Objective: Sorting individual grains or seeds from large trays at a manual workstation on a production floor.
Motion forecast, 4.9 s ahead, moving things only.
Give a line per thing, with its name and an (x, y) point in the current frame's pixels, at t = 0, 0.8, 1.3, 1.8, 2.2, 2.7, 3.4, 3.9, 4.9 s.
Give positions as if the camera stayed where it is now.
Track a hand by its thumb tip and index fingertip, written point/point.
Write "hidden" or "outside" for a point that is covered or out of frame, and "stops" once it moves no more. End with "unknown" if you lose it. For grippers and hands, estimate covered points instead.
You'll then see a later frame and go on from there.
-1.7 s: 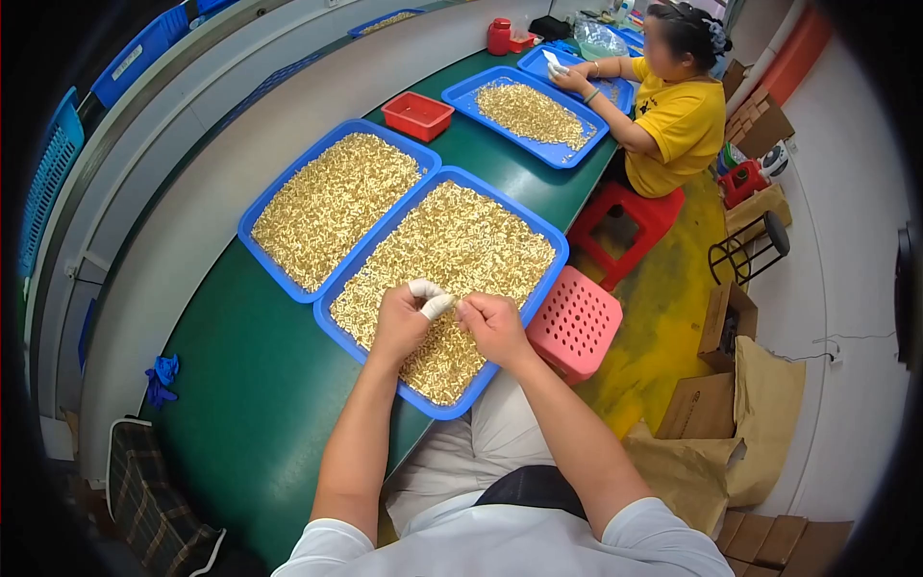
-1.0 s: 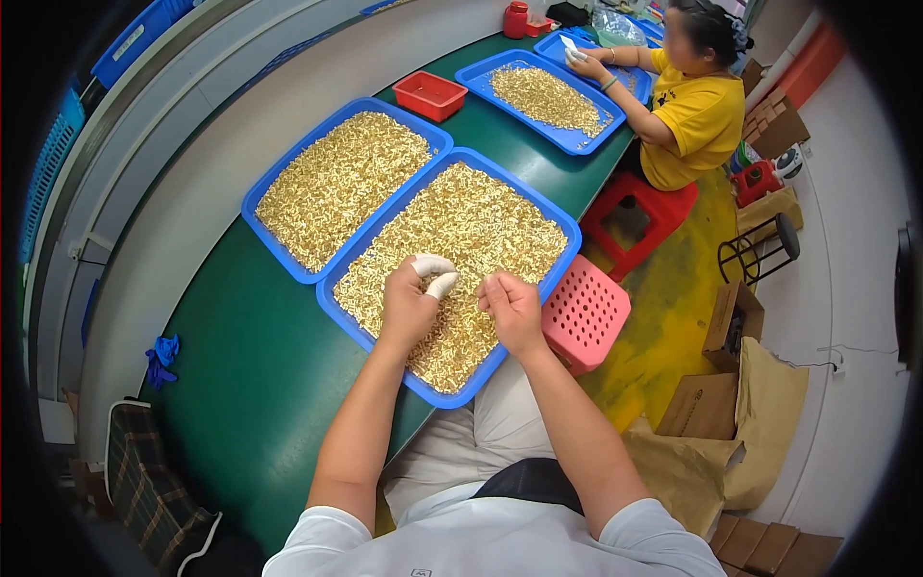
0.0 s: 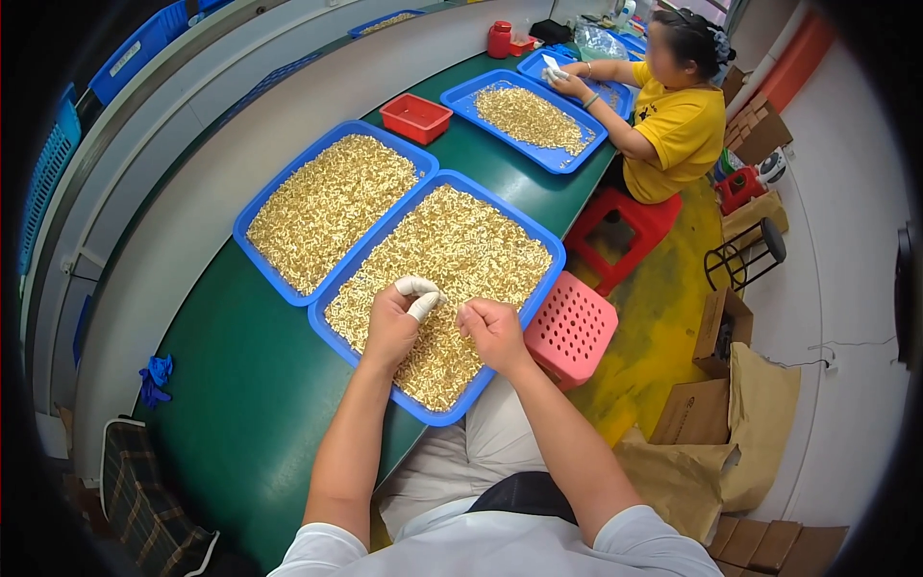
left hand: (436, 293)/(437, 290) (457, 318)/(452, 305) (439, 294)/(439, 285) (440, 299)/(439, 295) (450, 304)/(449, 304) (437, 279)/(447, 289) (460, 315)/(453, 297) (456, 314)/(454, 305) (439, 296)/(441, 285)
right hand: (464, 306)/(460, 321) (476, 295)/(468, 315) (466, 304)/(463, 321) (468, 305)/(466, 325) (468, 304)/(467, 326) (476, 204)/(470, 235) (461, 252)/(457, 275) (484, 293)/(478, 308) (468, 301)/(466, 311)

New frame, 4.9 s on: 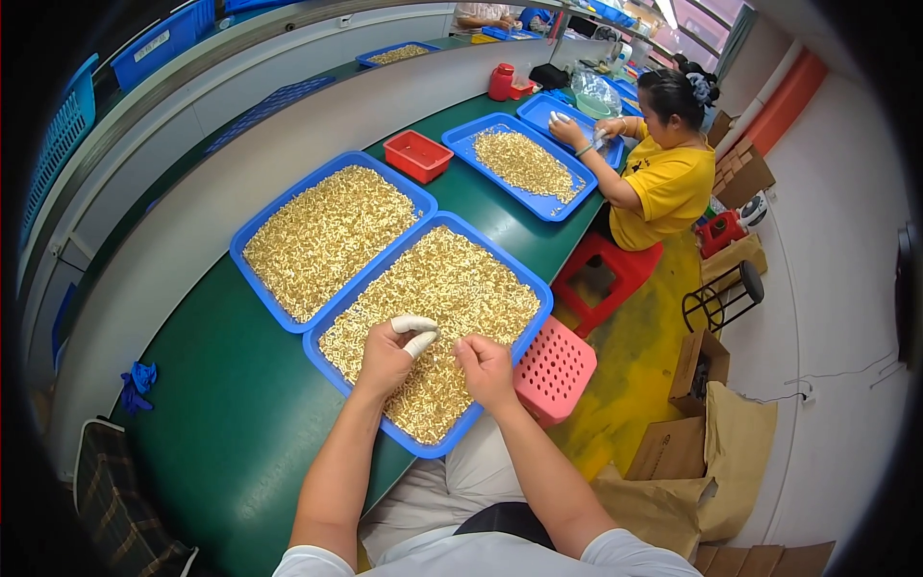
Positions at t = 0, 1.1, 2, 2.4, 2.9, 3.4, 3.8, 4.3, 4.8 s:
left hand: (432, 334)/(435, 323) (439, 341)/(438, 335) (430, 332)/(434, 326) (432, 337)/(436, 330) (433, 336)/(434, 328) (432, 337)/(434, 329) (432, 338)/(431, 333) (434, 340)/(430, 338) (436, 347)/(429, 350)

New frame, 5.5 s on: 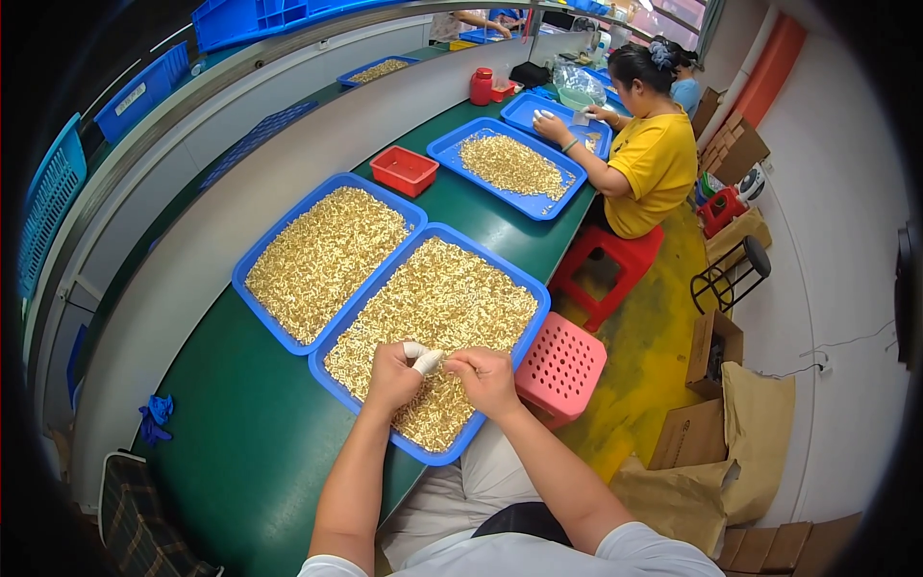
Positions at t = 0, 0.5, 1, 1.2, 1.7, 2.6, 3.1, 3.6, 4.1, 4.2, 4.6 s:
left hand: (439, 354)/(436, 362) (443, 352)/(439, 372) (449, 359)/(450, 353) (443, 355)/(443, 350) (446, 358)/(444, 350) (425, 351)/(426, 347) (428, 354)/(429, 348) (428, 352)/(429, 349) (422, 351)/(425, 343) (420, 347)/(421, 333) (410, 392)/(408, 359)
right hand: (452, 359)/(451, 359) (446, 361)/(446, 363) (457, 346)/(454, 357) (457, 348)/(455, 360) (454, 349)/(454, 360) (448, 343)/(451, 354) (447, 345)/(451, 359) (443, 346)/(447, 358) (436, 343)/(443, 355) (441, 338)/(446, 353) (445, 329)/(449, 346)

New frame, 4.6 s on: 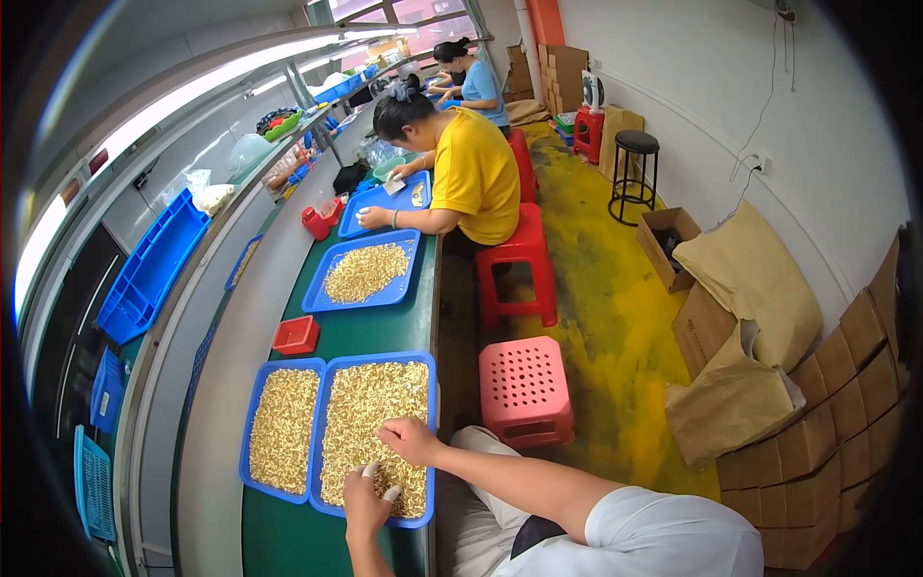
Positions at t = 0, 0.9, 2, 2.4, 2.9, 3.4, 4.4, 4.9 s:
left hand: (394, 486)/(375, 464) (375, 485)/(366, 476) (390, 491)/(374, 477) (389, 478)/(383, 475) (364, 455)/(359, 453) (370, 461)/(367, 456) (408, 457)/(399, 449) (368, 446)/(360, 441)

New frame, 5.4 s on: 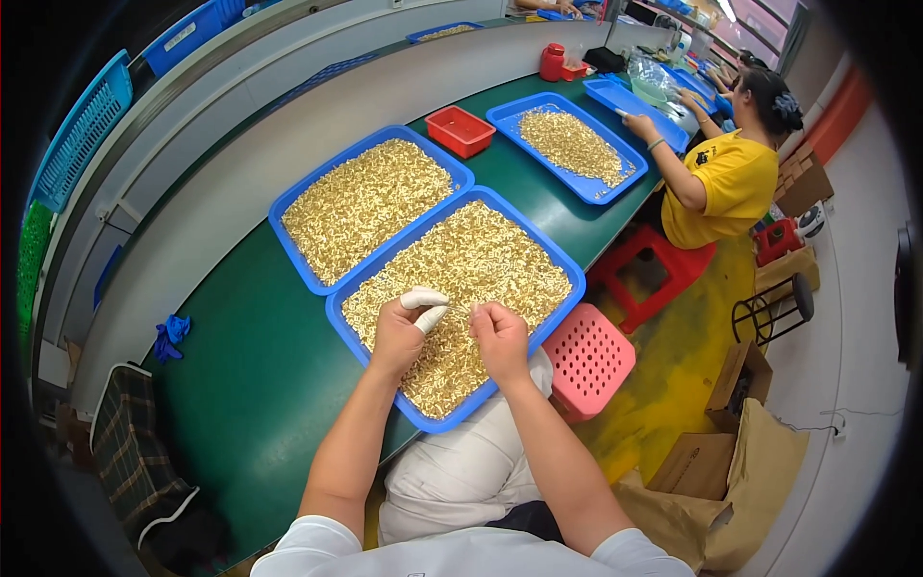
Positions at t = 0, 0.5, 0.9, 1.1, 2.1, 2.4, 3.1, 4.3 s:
left hand: (445, 308)/(445, 299) (450, 317)/(447, 309) (437, 352)/(437, 335) (436, 339)/(434, 329) (444, 307)/(445, 298) (441, 311)/(443, 300) (440, 314)/(442, 309) (452, 318)/(451, 310)

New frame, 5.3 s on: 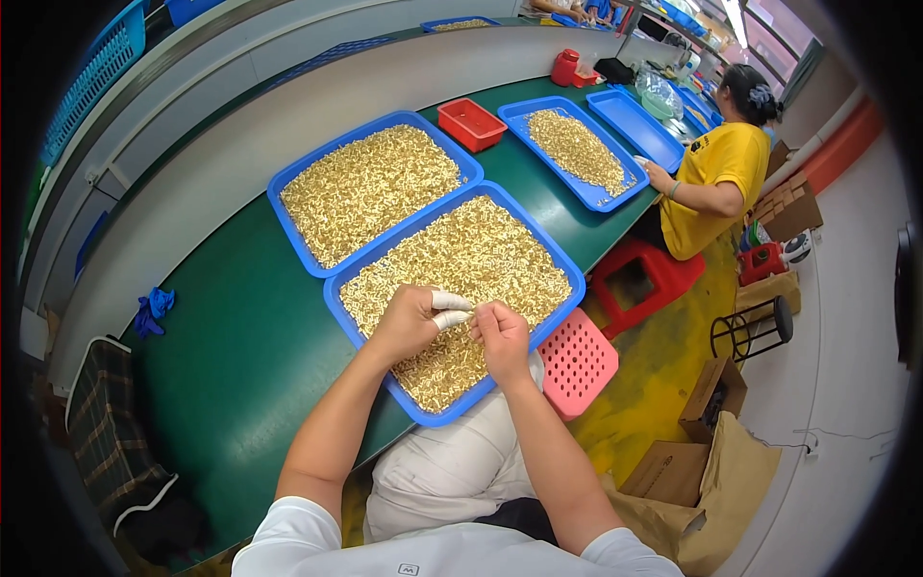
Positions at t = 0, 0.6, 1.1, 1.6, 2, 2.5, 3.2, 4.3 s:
thin metal pin: (475, 310) hidden hidden (457, 253) (460, 280) (466, 294) (474, 314) (444, 320)
left hand: (464, 314)/(466, 302) (450, 284)/(449, 273) (455, 283)/(455, 276) (453, 278)/(449, 265) (451, 284)/(452, 278) (392, 239)/(387, 226) (450, 329)/(456, 311) (417, 311)/(422, 302)
right hand: (480, 304)/(472, 320) (499, 284)/(487, 306) (416, 168)/(437, 184) (462, 223)/(459, 250) (468, 271)/(465, 294) (492, 296)/(484, 320) (486, 305)/(476, 325) (464, 314)/(461, 329)

